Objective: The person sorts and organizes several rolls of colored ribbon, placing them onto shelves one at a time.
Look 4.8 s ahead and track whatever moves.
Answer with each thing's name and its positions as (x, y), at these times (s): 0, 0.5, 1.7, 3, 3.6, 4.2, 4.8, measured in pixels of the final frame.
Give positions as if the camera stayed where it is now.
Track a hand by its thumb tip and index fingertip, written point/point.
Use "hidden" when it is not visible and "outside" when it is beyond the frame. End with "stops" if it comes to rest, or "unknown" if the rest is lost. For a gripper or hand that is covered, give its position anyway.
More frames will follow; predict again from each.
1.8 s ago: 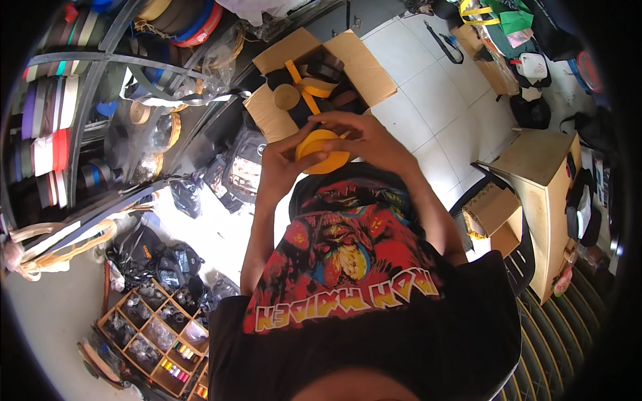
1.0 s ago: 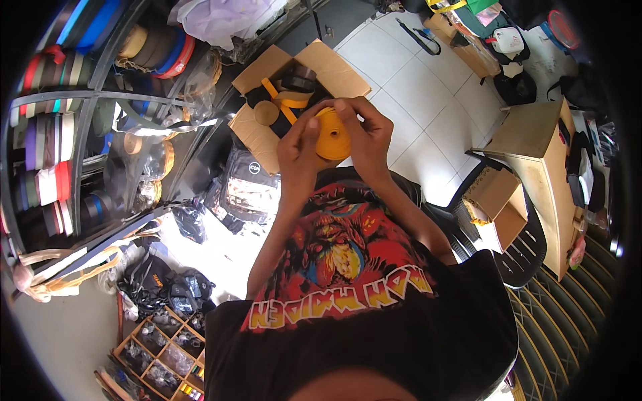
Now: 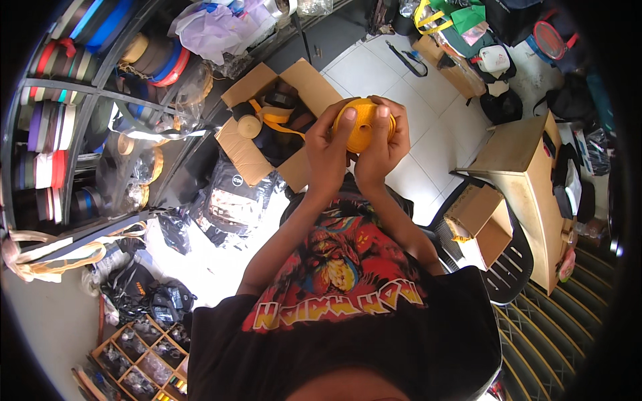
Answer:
yellow ribbon roll: (363, 125) (346, 125) (355, 108) (376, 117) (332, 109) (328, 100) (332, 91)
left hand: (353, 109)/(357, 110) (338, 110)/(336, 101) (341, 117)/(336, 112) (363, 120)/(357, 82) (323, 92)/(327, 94) (309, 80)/(318, 76) (315, 79)/(323, 78)
right hand: (382, 109)/(374, 103) (341, 137)/(345, 111) (358, 106)/(363, 86) (448, 103)/(407, 87) (328, 60)/(328, 73) (311, 76)/(307, 71) (337, 63)/(330, 68)

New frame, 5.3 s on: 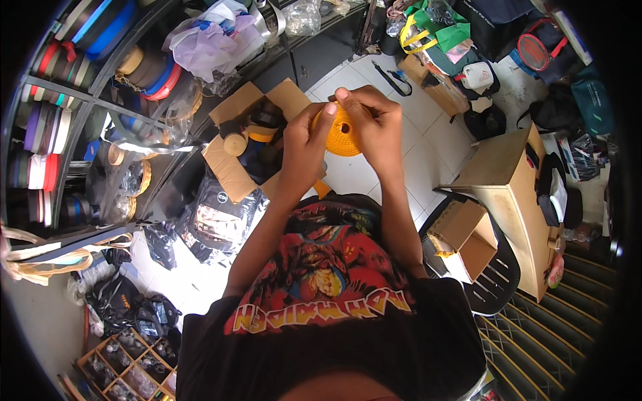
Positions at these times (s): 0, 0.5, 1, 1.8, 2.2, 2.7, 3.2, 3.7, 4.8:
yellow ribbon roll: (343, 128) (344, 121) (335, 117) (345, 107) (336, 117) (333, 104) (345, 123) (330, 110) (331, 115)
left hand: (333, 107)/(335, 108) (323, 104)/(330, 109) (313, 103)/(317, 104) (328, 106)/(335, 110) (314, 104)/(319, 111) (314, 100)/(315, 98) (330, 111)/(329, 108) (311, 104)/(312, 99) (313, 103)/(313, 95)
right hand: (340, 98)/(340, 99) (349, 89)/(343, 91) (329, 85)/(328, 89) (352, 77)/(346, 81) (332, 89)/(328, 92) (349, 78)/(338, 77) (323, 98)/(325, 93) (334, 80)/(329, 84) (326, 85)/(318, 87)

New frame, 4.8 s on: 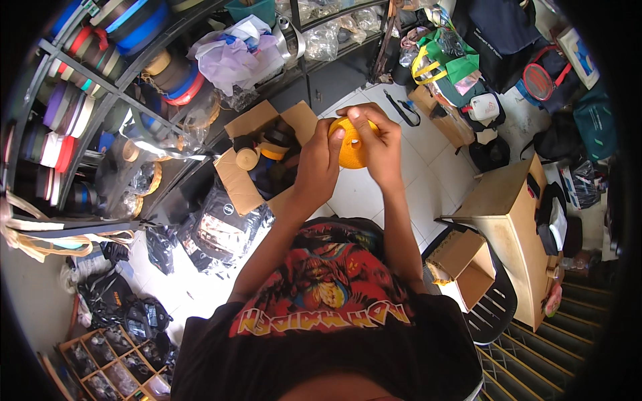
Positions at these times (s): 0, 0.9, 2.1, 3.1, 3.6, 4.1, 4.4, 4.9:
yellow ribbon roll: (354, 142) (331, 143) (257, 164) (202, 177) (189, 170) (208, 160) (210, 155) (198, 156)
left hand: (340, 129)/(338, 122) (315, 132)/(311, 122) (235, 159)/(236, 149) (183, 170)/(192, 162) (170, 167)/(180, 157) (190, 157)/(198, 148) (198, 157)/(196, 152) (189, 164)/(185, 163)
right hand: (352, 113)/(344, 114) (342, 114)/(334, 110) (267, 131)/(258, 134) (198, 153)/(202, 153) (186, 147)/(191, 144) (208, 139)/(209, 139) (212, 135)/(214, 135) (204, 152)/(212, 137)

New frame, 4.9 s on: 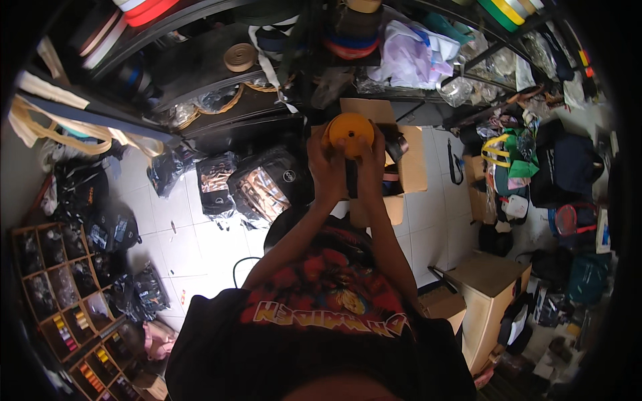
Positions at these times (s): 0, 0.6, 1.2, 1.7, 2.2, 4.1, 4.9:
yellow ribbon roll: (351, 134) (281, 122) (232, 54) (237, 55) (228, 54) stops
khaki ribbon roll: (353, 148) (353, 148) (353, 148) (353, 148) (353, 148) (486, 163) (480, 171)
left hand: (342, 138)/(326, 128) (272, 125)/(260, 119) (225, 45)/(224, 39) (227, 40)/(228, 41) (264, 129)/(268, 131) (472, 150)/(480, 132) (468, 162)/(463, 155)
right hand: (364, 136)/(370, 124) (290, 140)/(300, 123) (350, 190)/(351, 183) (365, 208)/(363, 205) (363, 208)/(360, 206) (486, 170)/(500, 158) (485, 177)/(481, 166)

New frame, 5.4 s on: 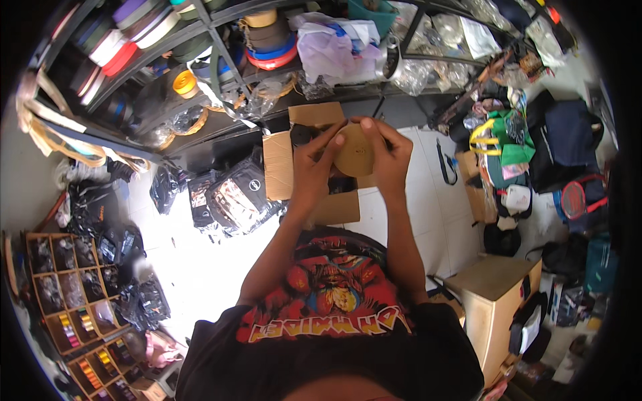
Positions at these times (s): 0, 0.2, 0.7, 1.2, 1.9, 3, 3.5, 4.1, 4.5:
khaki ribbon roll: (355, 150) (339, 139) (314, 137) (277, 134) (292, 142) (298, 143) (272, 130) (236, 125) (238, 130)
left hand: (342, 137)/(346, 124) (319, 134)/(317, 119) (295, 127)/(303, 119) (257, 124)/(268, 115) (274, 128)/(288, 118) (276, 126)/(284, 114) (245, 119)/(255, 106) (218, 118)/(228, 106) (214, 119)/(227, 108)
right hand: (366, 122)/(360, 120) (354, 117)/(350, 113) (316, 116)/(322, 110) (279, 109)/(282, 107) (296, 118)/(302, 115) (296, 117)/(303, 111) (269, 108)/(274, 103) (236, 99)/(238, 100) (227, 107)/(236, 107)

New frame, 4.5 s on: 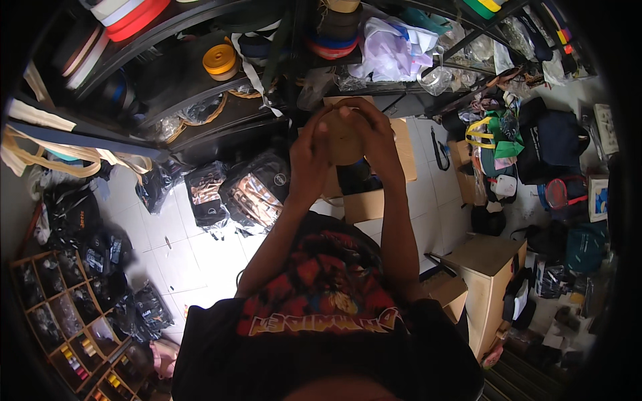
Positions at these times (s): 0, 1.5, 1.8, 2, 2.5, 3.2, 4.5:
khaki ribbon roll: (341, 137) (357, 140) (365, 148) (362, 145) (365, 139) (362, 132) (217, 58)
left hand: (322, 123)/(329, 109) (342, 119)/(352, 114) (349, 119)/(357, 120) (345, 121)/(350, 120) (349, 119)/(354, 120) (343, 118)/(336, 108) (194, 57)/(201, 54)
right hand: (343, 111)/(340, 110) (368, 116)/(370, 114) (363, 117)/(360, 114) (364, 115)/(362, 113) (377, 113)/(377, 107) (365, 111)/(362, 104) (208, 88)/(229, 70)

